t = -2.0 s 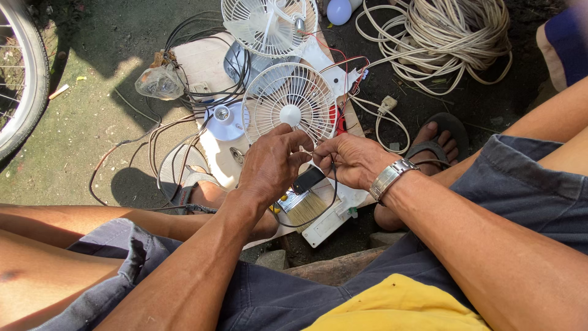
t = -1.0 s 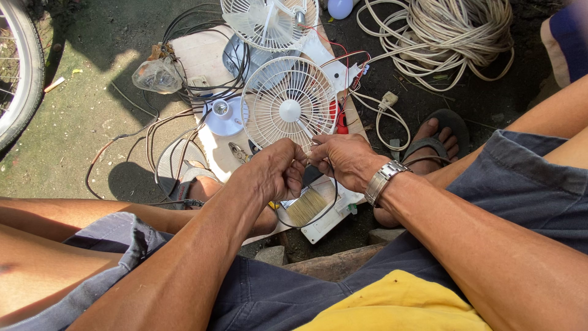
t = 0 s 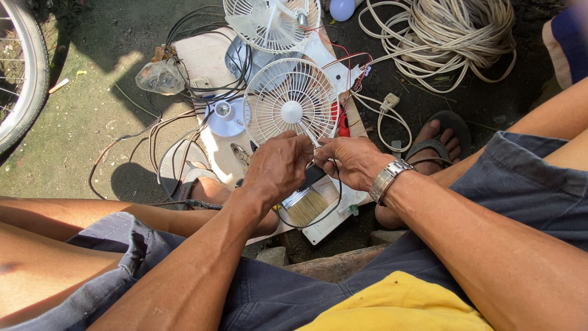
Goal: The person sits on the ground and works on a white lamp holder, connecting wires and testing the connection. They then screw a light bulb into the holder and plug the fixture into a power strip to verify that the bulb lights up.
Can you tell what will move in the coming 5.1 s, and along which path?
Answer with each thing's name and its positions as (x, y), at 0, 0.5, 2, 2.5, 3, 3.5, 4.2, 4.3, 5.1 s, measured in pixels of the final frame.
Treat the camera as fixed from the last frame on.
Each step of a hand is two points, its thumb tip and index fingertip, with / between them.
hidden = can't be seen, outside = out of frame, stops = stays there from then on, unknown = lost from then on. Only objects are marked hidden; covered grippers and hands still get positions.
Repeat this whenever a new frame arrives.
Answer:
left hand: (308, 154)/(306, 157) (310, 160)/(308, 162) (310, 153)/(308, 163) (301, 151)/(303, 162) (296, 147)/(301, 158) (293, 147)/(295, 152) (310, 144)/(315, 133) (313, 143)/(317, 132) (317, 145)/(316, 142)
right hand: (318, 152)/(317, 144) (318, 154)/(317, 140) (319, 154)/(319, 140) (317, 151)/(316, 145) (332, 137)/(327, 154) (333, 144)/(330, 146) (336, 158)/(334, 156) stops

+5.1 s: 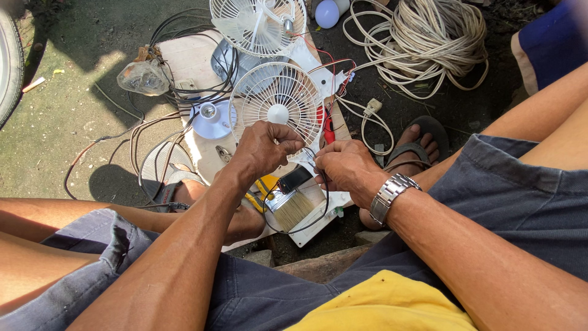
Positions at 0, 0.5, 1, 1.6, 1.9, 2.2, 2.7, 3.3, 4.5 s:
black power adapter with thin cord: (294, 179) (294, 179) (294, 179) (279, 171) (280, 170) (293, 175) (361, 129) (358, 121) (348, 144)
left hand: (301, 147)/(300, 144) (290, 139)/(291, 143) (283, 132)/(281, 135) (280, 131)/(277, 131) (278, 131)/(276, 133) (282, 133)/(279, 134) (281, 132)/(277, 135) (279, 136)/(279, 142) (269, 144)/(269, 162)
right hand: (317, 162)/(314, 160) (317, 159)/(313, 163) (317, 182)/(316, 188) (283, 162)/(284, 171) (285, 158)/(290, 174) (289, 167)/(290, 179) (353, 123)/(354, 134) (360, 109)/(356, 125) (352, 133)/(338, 145)

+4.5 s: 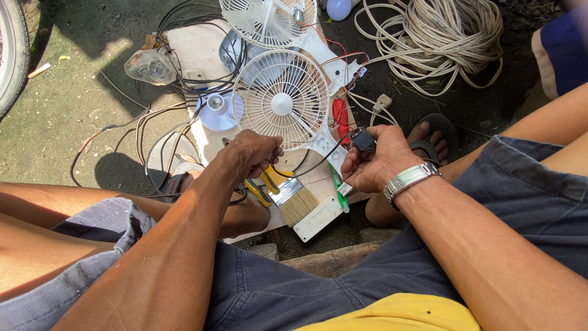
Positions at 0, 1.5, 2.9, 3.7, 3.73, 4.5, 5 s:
white fan grille with stand arm: (284, 106) (284, 106) (284, 106) (281, 95) (279, 95) (242, 83) (208, 66)
black power adapter with thin cord: (364, 141) (315, 178) (328, 175) stops
left hand: (281, 138)/(280, 157) (291, 154)/(288, 157) (272, 137)/(269, 140) (277, 122)/(267, 154) (277, 122)/(266, 154) (240, 120)/(243, 127) (212, 98)/(215, 102)
right hand: (367, 130)/(352, 142) (321, 182)/(331, 187) (346, 140)/(363, 131) (312, 163)/(314, 158) (310, 163)/(312, 159) (327, 145)/(324, 151) (326, 154)/(324, 160)

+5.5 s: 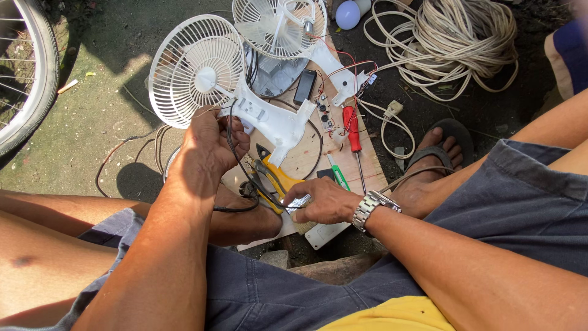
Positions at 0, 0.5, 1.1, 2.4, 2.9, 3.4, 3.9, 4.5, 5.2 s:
white fan grille with stand arm: (211, 85) (275, 104) (333, 147) (316, 147) (312, 148) (309, 155) (320, 132) (349, 64) (254, 66)
round white lamp holder: (230, 122) (230, 122) (230, 122) (244, 128) (258, 107) (268, 81) (266, 105) (288, 151) (281, 150)
left hand: (218, 111)/(227, 117) (258, 144)/(259, 155) (306, 188)/(302, 200) (236, 133)/(224, 119) (243, 94)/(234, 101) (259, 62)/(242, 67) (253, 95)/(245, 103) (284, 129)/(283, 131) (258, 100)/(267, 96)
right hand: (300, 221)/(289, 206) (311, 234)/(322, 234) (308, 187)/(320, 203) (294, 181)/(295, 185) (307, 161)/(303, 165) (340, 124)/(348, 114) (358, 152)/(353, 152) (383, 68)/(380, 83) (316, 174)/(327, 174)

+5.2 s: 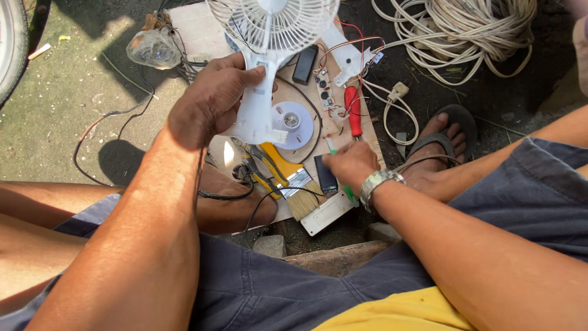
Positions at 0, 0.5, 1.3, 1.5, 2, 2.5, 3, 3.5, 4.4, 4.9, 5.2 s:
white fan grille with stand arm: (268, 23) (286, 8) (312, 9) outside stops
black power adapter with thin cord: (325, 175) (321, 158) (332, 118) (331, 99) (332, 68) (352, 73) (308, 97) (301, 104) (246, 91) (225, 57) (225, 57)
left hand: (263, 69)/(274, 65) (272, 34)/(266, 37) (302, 26)/(300, 4) (289, 36)/(291, 25) (310, 81)/(313, 103) (260, 82)/(256, 89) (297, 64)/(298, 97) (299, 82)/(297, 97) (232, 85)/(242, 90) (212, 38)/(215, 40) (221, 40)/(210, 48)
right hand: (321, 154)/(332, 154) (319, 165)/(339, 157) (331, 109)/(323, 123) (335, 90)/(325, 109) (346, 50)/(330, 67) (358, 67)/(338, 67) (318, 78)/(304, 101) (309, 80)/(296, 110) (331, 106)/(317, 122) (326, 111)/(315, 128) (324, 112)/(313, 127)

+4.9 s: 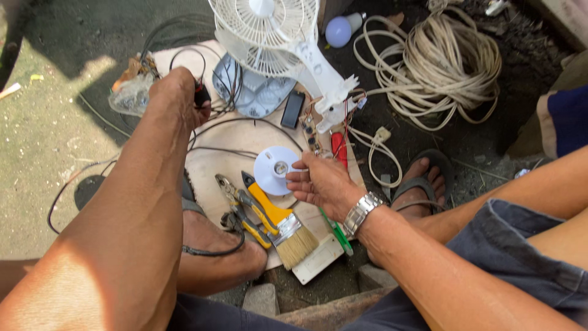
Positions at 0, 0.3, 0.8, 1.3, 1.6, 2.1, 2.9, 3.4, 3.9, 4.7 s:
black power adapter with thin cord: (201, 96) (202, 95) (213, 106) (224, 116) (219, 118) stops
left hand: (188, 77)/(191, 80) (198, 79)/(186, 85) (211, 87)/(202, 92) (214, 80)/(200, 85) (205, 84)/(201, 86) (227, 93)/(234, 94) (272, 110)/(281, 110) (274, 109)/(282, 110) (279, 107)/(287, 108) (284, 102)/(294, 105)
right hand: (306, 153)/(294, 168) (303, 154)/(292, 167) (303, 154)/(293, 167) (300, 155)/(291, 168) (302, 158)/(296, 169) (304, 164)/(299, 173) (310, 153)/(306, 164) (306, 175)/(305, 185) (305, 180)/(307, 189) (296, 178)/(303, 187)

